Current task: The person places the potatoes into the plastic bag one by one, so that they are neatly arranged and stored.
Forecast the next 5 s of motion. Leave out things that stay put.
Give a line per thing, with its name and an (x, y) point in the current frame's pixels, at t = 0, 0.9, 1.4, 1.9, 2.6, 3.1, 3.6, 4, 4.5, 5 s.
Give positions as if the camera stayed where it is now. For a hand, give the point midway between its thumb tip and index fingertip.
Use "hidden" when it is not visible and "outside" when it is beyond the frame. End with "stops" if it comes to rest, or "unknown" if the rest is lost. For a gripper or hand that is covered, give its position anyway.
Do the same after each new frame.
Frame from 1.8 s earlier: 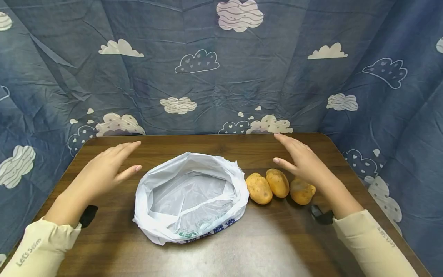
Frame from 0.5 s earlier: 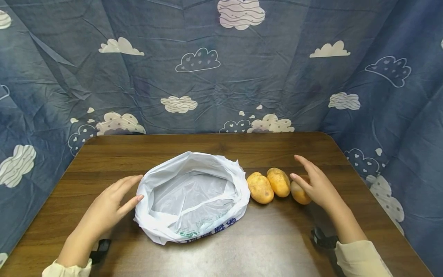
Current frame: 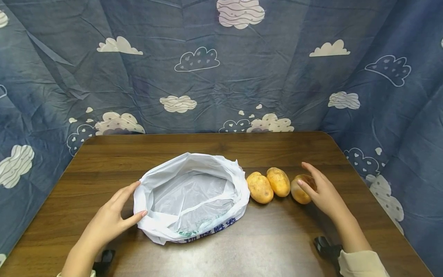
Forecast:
yellow potato with gray patch: (302, 189) (303, 188) (304, 188) (308, 182) (306, 178) (297, 174) (282, 172) (269, 171) (252, 172) (232, 175)
right hand: (305, 171) (309, 184) (309, 184) (313, 181) (312, 178) (303, 174) (289, 173) (276, 171) (260, 174) (240, 177)

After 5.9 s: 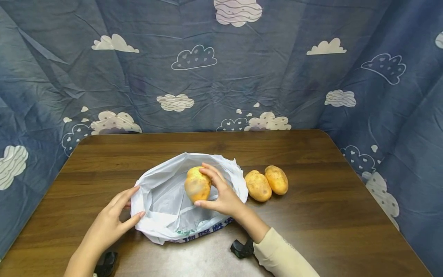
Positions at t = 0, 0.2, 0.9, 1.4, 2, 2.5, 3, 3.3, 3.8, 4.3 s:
yellow potato with gray patch: (198, 185) (190, 187) (174, 197) (171, 201) (168, 207) stops
right hand: (205, 186) (197, 188) (179, 196) (177, 199) (174, 201) (175, 201) (180, 194) (189, 189) (206, 183) (222, 181)

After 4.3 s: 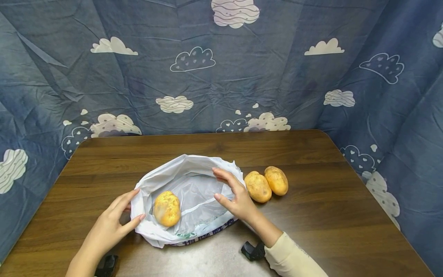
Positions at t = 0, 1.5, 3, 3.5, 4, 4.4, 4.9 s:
oval yellow potato: (276, 181) (276, 181) (276, 180) (278, 180) (281, 176) (282, 173) (280, 170)
right hand: (221, 182) (271, 170) (283, 174) (285, 174) (289, 170) (291, 168) (289, 166)

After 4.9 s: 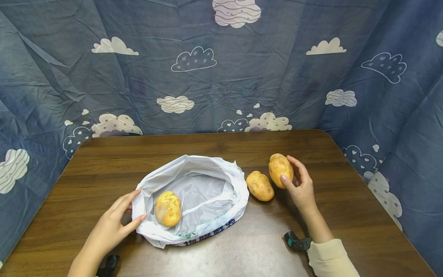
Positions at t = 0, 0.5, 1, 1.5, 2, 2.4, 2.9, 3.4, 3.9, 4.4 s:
oval yellow potato: (281, 171) (275, 170) (264, 173) (250, 178) (235, 184) (225, 186) (211, 188) (197, 193) (189, 197) (190, 199)
right hand: (291, 166) (286, 168) (275, 171) (260, 176) (245, 182) (233, 183) (219, 185) (204, 188) (195, 191) (196, 193)

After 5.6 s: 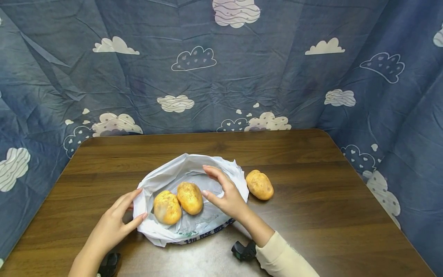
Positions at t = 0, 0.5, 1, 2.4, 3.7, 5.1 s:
lumpy yellow potato: (260, 185) (260, 185) (260, 185) (259, 184) (262, 177) (222, 178)
right hand: (211, 181) (228, 177) (241, 174) (266, 178) (271, 171) (232, 174)

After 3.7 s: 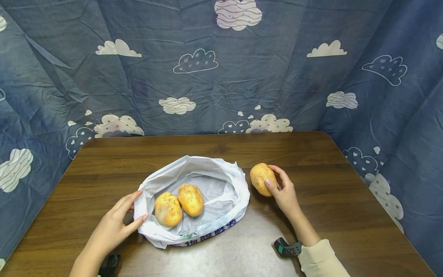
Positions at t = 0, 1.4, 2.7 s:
lumpy yellow potato: (263, 179) (223, 180) (212, 190)
right hand: (273, 173) (233, 176) (217, 183)

